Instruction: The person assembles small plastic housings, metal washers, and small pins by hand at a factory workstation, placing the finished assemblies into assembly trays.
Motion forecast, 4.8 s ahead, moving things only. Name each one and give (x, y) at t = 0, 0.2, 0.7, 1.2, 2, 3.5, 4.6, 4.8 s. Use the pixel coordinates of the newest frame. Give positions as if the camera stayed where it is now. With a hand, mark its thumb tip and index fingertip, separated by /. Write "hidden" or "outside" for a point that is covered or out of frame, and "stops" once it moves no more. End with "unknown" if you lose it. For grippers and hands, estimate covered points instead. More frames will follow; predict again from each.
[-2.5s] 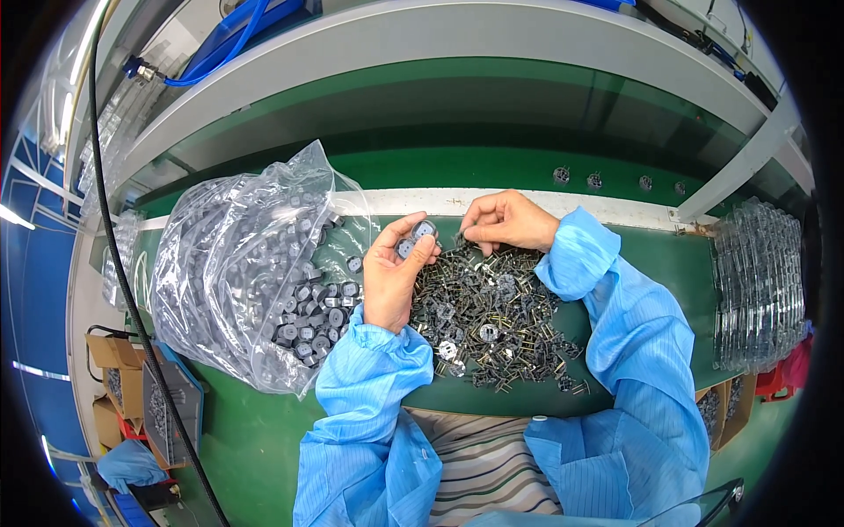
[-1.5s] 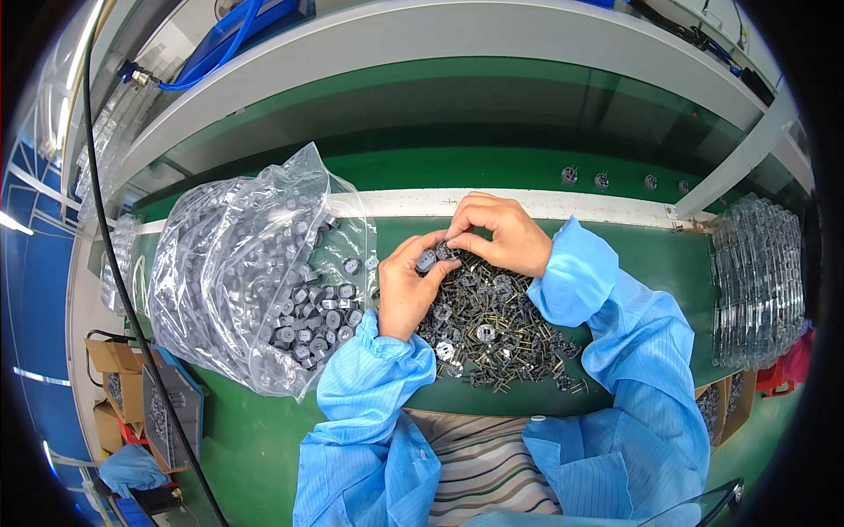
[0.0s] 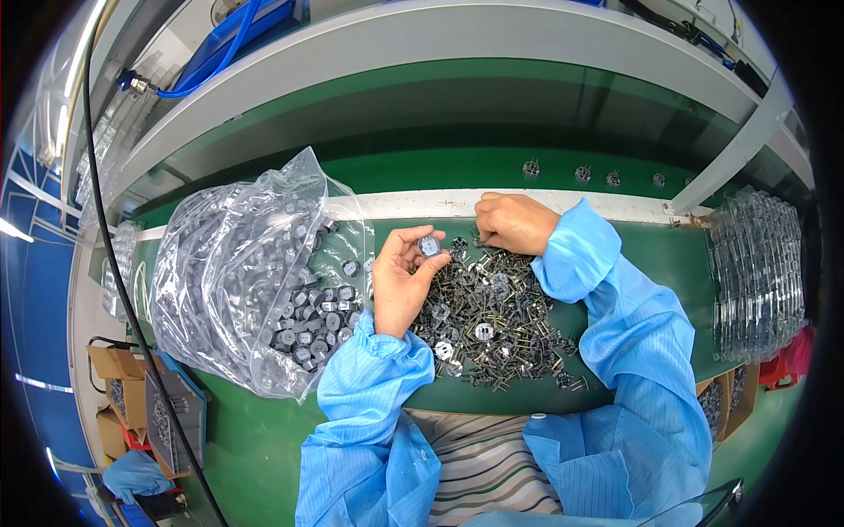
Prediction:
grey round plastic housing: (429, 245) (431, 248) (437, 253) (446, 257) hidden (567, 175) stops
grey round plastic housing: hidden hidden hidden hidden hidden (440, 255) (539, 176) (539, 176)
grey round plastic housing: hidden hidden hidden hidden (371, 264) (371, 264) (376, 245) (438, 252)
left hand: (443, 256)/(426, 226) (447, 260)/(430, 231) (455, 263)/(438, 234) (451, 266)/(445, 242) (354, 275)/(350, 259) (447, 265)/(443, 241) (375, 249)/(374, 242) (428, 253)/(420, 237)
right hand: (488, 248)/(489, 238) (489, 250)/(491, 240) (453, 253)/(456, 243) (458, 250)/(463, 239) (511, 174)/(507, 165) (454, 251)/(462, 242) (469, 219)/(464, 208) (448, 260)/(444, 243)

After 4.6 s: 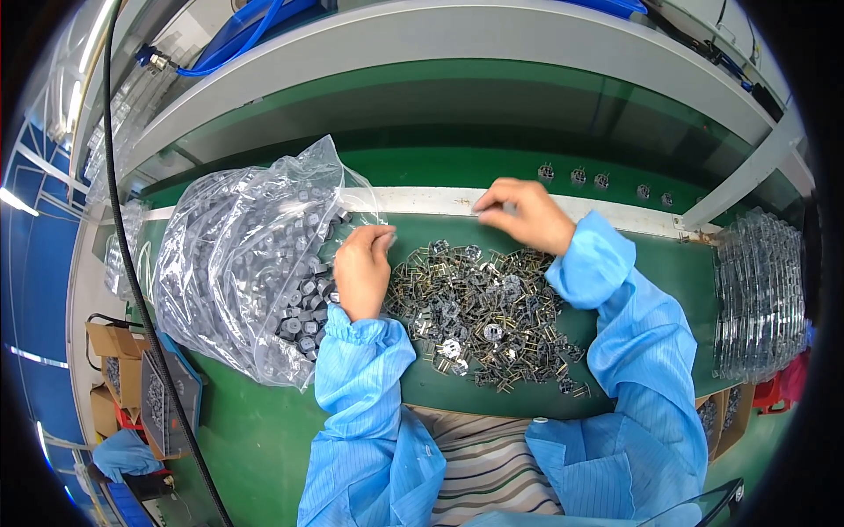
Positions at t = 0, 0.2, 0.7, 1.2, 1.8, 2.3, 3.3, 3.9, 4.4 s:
grey round plastic housing: (389, 238) (452, 250) (483, 168) hidden hidden hidden hidden hidden hidden
grey round plastic housing: hidden hidden hidden hidden hidden hidden (486, 254) (488, 264) (556, 167)
grey round plastic housing: hidden hidden hidden hidden hidden hidden (451, 253) (453, 259) (429, 243)
left hand: (388, 243)/(388, 235) (441, 250)/(435, 233) (447, 240)/(440, 227) (369, 235)/(363, 232) (349, 201)/(332, 186) (387, 240)/(377, 236) (469, 261)/(467, 229) (466, 264)/(469, 240) (448, 250)/(440, 227)
right hand: (485, 219)/(480, 208) (462, 258)/(459, 241) (496, 169)/(500, 163) (559, 71)/(554, 51) (494, 257)/(493, 246) (502, 228)/(503, 226) (490, 231)/(489, 226) (481, 256)/(490, 241) (555, 163)/(557, 159)

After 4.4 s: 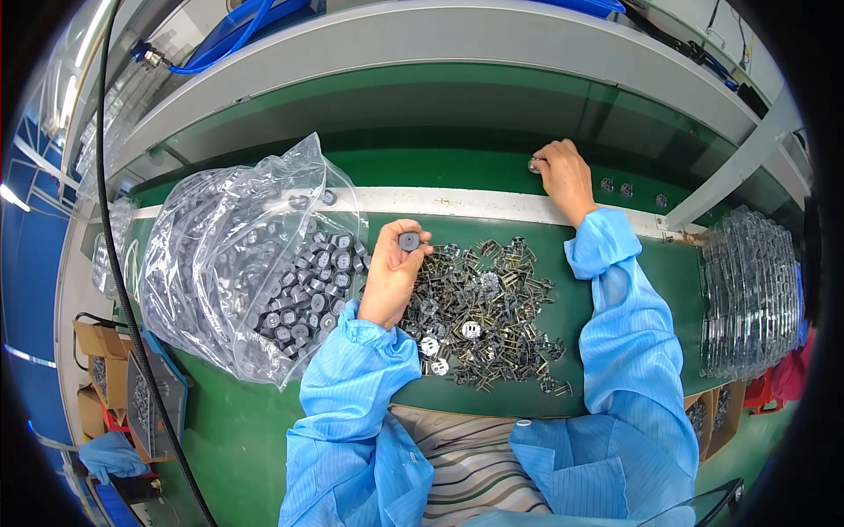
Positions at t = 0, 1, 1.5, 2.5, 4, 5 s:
grey round plastic housing: (534, 165) (599, 183) stops
grey round plastic housing: (409, 241) (433, 241) (439, 249) (505, 175) (561, 174) (561, 174)
small metal pin insert: hidden (490, 224) (447, 254) hidden hidden hidden
left hand: (427, 248)/(420, 226) (443, 253)/(438, 223) (453, 262)/(438, 240) (390, 246)/(376, 217) (453, 275)/(441, 247) (460, 267)/(448, 242)
right hand: (536, 165)/(538, 160) (497, 227)/(505, 215) (456, 254)/(460, 247) (511, 179)/(511, 172) (450, 254)/(460, 246) (451, 249)/(452, 237)

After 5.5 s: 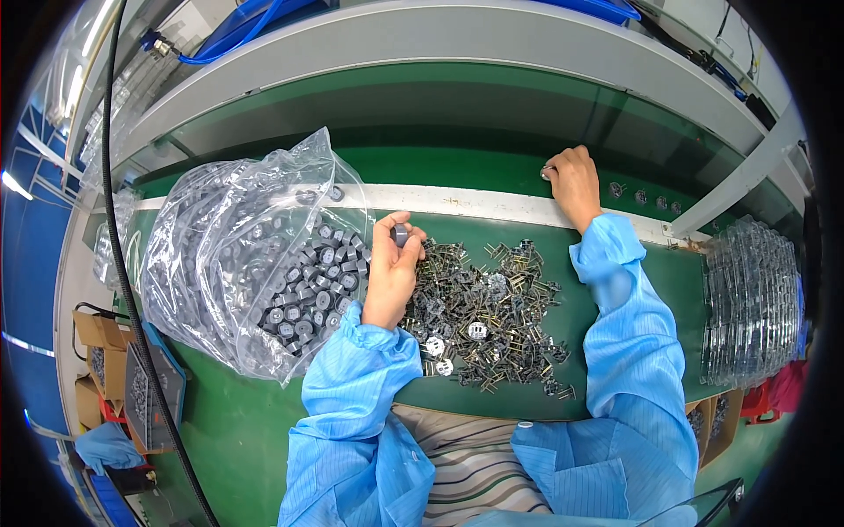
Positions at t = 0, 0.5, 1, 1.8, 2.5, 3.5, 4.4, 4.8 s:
grey round plastic housing: (546, 173) (601, 187) stops
grey round plastic housing: (400, 235) (416, 234) (443, 246) (478, 209) (596, 180) stops
grey round plastic housing: hidden hidden hidden hidden hidden (405, 233) (448, 254) (543, 171)
left hand: (420, 235)/(412, 216) (433, 239)/(426, 211) (451, 255)/(440, 232) (437, 252)/(422, 220) (362, 248)/(354, 236) (377, 218)/(392, 217) (449, 254)/(450, 238) (415, 229)/(423, 215)
right hand: (546, 169)/(547, 161) (487, 247)/(490, 239) (477, 238)/(481, 230) (493, 211)/(488, 194) (484, 251)/(488, 244) (480, 239)/(481, 234) (464, 251)/(470, 239) (546, 166)/(546, 159)

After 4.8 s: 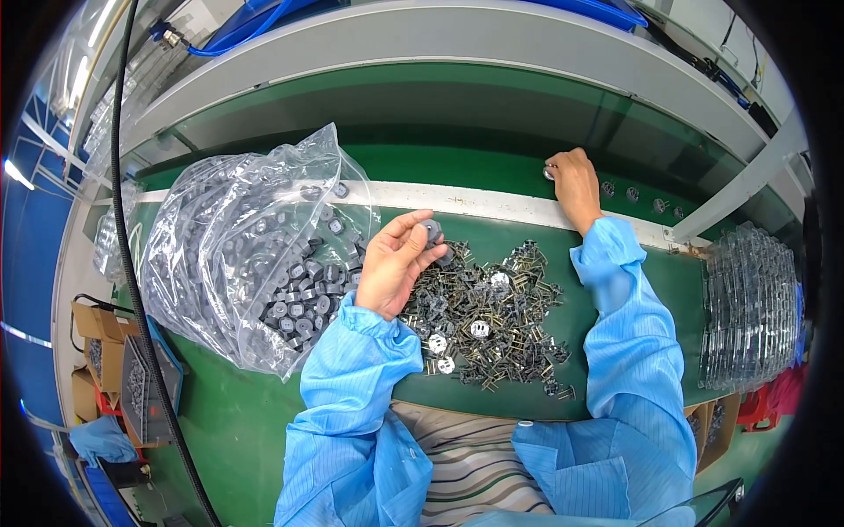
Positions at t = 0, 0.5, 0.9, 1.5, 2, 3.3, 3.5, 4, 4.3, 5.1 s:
grey round plastic housing: (549, 173) (600, 183) stops
grey round plastic housing: (430, 232) (436, 228) (430, 227) (455, 242) (460, 264) (471, 253) (508, 185) (562, 182) stops
grey round plastic housing: (444, 256) (448, 265) (444, 254) (454, 278) (463, 299) (462, 278) (461, 275) (441, 244) (441, 245) (455, 241)
grey round plastic housing: hidden hidden hidden hidden hidden hidden hidden (415, 249) (418, 249) (436, 246)
small metal pin insert: hidden hidden (477, 244) (469, 246) (464, 266) hidden hidden hidden hidden hidden
left hand: (420, 226)/(428, 213) (413, 221)/(431, 219) (413, 221)/(425, 215) (455, 255)/(453, 231) (448, 238)/(465, 255) (452, 244)/(460, 235) (446, 243)/(451, 233) (412, 226)/(412, 216) (416, 230)/(417, 218) (441, 242)/(436, 212)
right hand: (550, 169)/(550, 161) (472, 255)/(471, 244) (492, 237)/(495, 231) (472, 240)/(475, 234) (468, 257)/(474, 249) (467, 260)/(463, 243) (512, 190)/(509, 181) (479, 249)/(475, 237) (489, 244)/(487, 237) (472, 235)/(470, 231)

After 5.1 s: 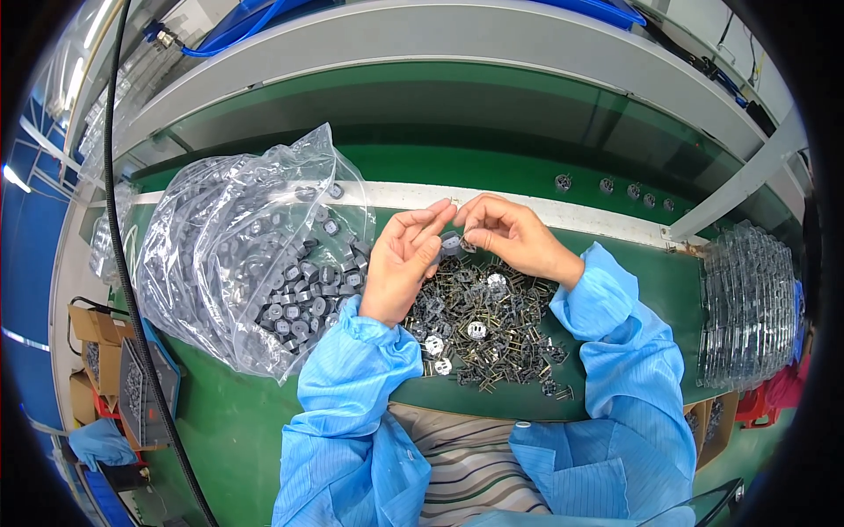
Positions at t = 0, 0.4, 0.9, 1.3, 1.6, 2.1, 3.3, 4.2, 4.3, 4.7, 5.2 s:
grey round plastic housing: (451, 244) (459, 243) (455, 248) (467, 248) (531, 182) (552, 184) stops
grey round plastic housing: (432, 247) (440, 246) (440, 250) (449, 252) (403, 224) (415, 236) (455, 247) (536, 180) (538, 181) (547, 184) (547, 184)
grey round plastic housing: hidden hidden hidden hidden (401, 274) (408, 275) hidden (381, 245) (379, 243) (424, 230) (435, 239)
left hand: (437, 242)/(432, 212) (450, 258)/(447, 229) (455, 257)/(453, 235) (455, 257)/(456, 238) (385, 211)/(412, 211) (390, 214)/(421, 219) (456, 260)/(453, 232) (358, 226)/(355, 212) (361, 231)/(355, 212) (417, 232)/(424, 213) (443, 251)/(436, 216)
right hand: (468, 235)/(466, 231) (465, 237)/(467, 235) (471, 242)/(479, 235) (470, 245)/(464, 238) (535, 180)/(536, 173) (461, 262)/(470, 256) (466, 245)/(479, 240) (538, 175)/(539, 167) (530, 179)/(531, 171) (464, 249)/(461, 238) (483, 244)/(483, 237)

